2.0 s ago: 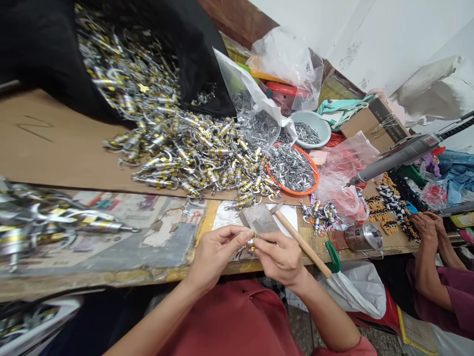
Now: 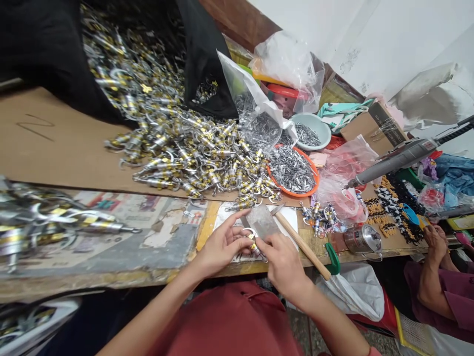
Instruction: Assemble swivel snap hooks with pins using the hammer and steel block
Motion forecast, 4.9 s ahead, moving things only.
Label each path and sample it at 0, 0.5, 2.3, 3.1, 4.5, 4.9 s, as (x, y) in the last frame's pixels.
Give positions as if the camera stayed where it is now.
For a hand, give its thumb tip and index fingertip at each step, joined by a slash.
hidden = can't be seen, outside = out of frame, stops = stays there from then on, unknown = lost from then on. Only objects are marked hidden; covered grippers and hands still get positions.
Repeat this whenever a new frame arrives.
silver and gold swivel snap hook: (253, 245) (256, 246) (257, 239) (260, 238) (255, 243) (254, 242)
left hand: (255, 237)/(251, 211) (255, 238)/(250, 212) (252, 234)/(253, 237) (252, 236)/(256, 238) (251, 238)/(252, 242) (250, 236)/(251, 242)
right hand: (274, 247)/(257, 239) (293, 238)/(293, 226) unknown

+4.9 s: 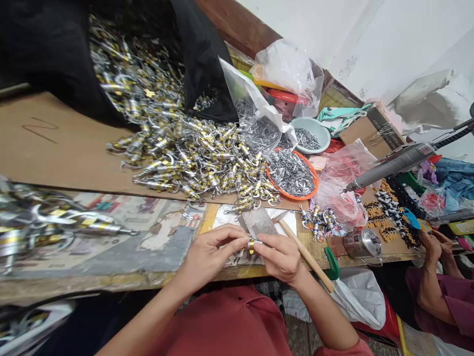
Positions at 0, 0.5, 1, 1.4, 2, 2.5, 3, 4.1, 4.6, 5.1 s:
silver and gold swivel snap hook: (251, 245) (252, 246) (251, 246) (252, 249) (248, 257) (247, 256) (250, 247) stops
left hand: (247, 239)/(248, 246) (249, 240)/(250, 244) (248, 240)/(245, 246) (251, 240)/(248, 247) (245, 248)/(244, 258) (246, 244)/(245, 254) (252, 246)/(244, 219) (254, 243)/(248, 212) stops
right hand: (265, 252)/(249, 249) (266, 252)/(251, 249) (267, 249)/(252, 248) (253, 258)/(238, 268) (261, 268)/(252, 262) (262, 265)/(249, 261) (255, 256)/(251, 253) (287, 187)/(283, 192) (256, 238)/(257, 240) (258, 235)/(258, 235)

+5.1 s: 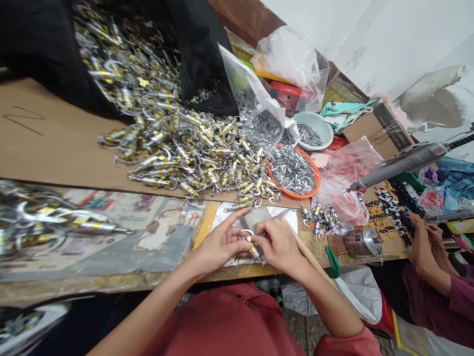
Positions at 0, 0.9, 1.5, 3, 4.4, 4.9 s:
left hand: (256, 243)/(250, 210) (256, 244)/(250, 210) (255, 244)/(254, 225) (257, 244)/(262, 238) (254, 244)/(255, 251) (257, 251)/(251, 219)
right hand: (260, 234)/(259, 235) (299, 262)/(289, 244) (296, 246)/(295, 231) (260, 240)/(266, 224) (269, 260)/(256, 257) (261, 255)/(256, 250)

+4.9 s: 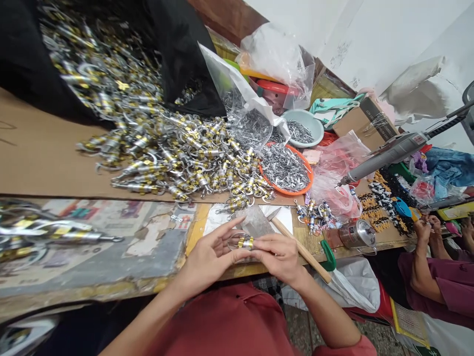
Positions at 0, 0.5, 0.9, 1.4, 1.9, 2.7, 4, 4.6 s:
left hand: (250, 249)/(244, 218) (251, 242)/(245, 209) (251, 243)/(242, 209) (250, 243)/(243, 211) (249, 240)/(241, 211) (252, 239)/(243, 212) (248, 243)/(244, 213) (248, 242)/(243, 213)
right hand: (254, 253)/(249, 248) (295, 187)/(288, 182) (295, 148)/(296, 143) (293, 173)/(291, 172) (293, 154)/(290, 161) (288, 178)/(286, 180) (252, 245)/(244, 247) (287, 234)/(286, 220)

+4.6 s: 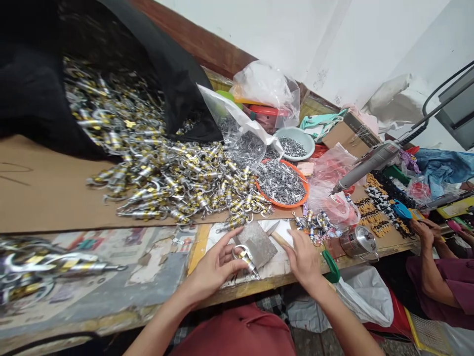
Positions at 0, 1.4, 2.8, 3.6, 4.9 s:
wooden-handled hammer: (293, 254) (291, 275) (297, 249) (301, 253) (301, 253)
silver and gold swivel snap hook: hidden hidden hidden (237, 229) (246, 256)
right hand: (286, 248)/(284, 233) (288, 273)/(278, 254) (294, 225)/(293, 216) (287, 187)/(284, 183) (259, 256)/(262, 238)

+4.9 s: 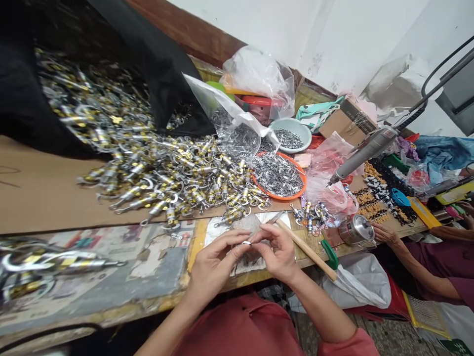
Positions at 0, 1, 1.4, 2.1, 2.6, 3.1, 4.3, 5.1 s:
left hand: (246, 244)/(248, 239) (244, 250)/(243, 238) (245, 249)/(236, 224) (245, 253)/(234, 220) (245, 252)/(237, 219) (245, 252)/(240, 221) (246, 251)/(246, 235) (244, 249)/(248, 246)
right hand: (256, 246)/(259, 228) (252, 260)/(243, 252) (277, 205)/(272, 205) (276, 195)/(272, 194) (256, 245)/(246, 248) (263, 252)/(248, 248) (293, 254)/(289, 236) (284, 187)/(279, 186)

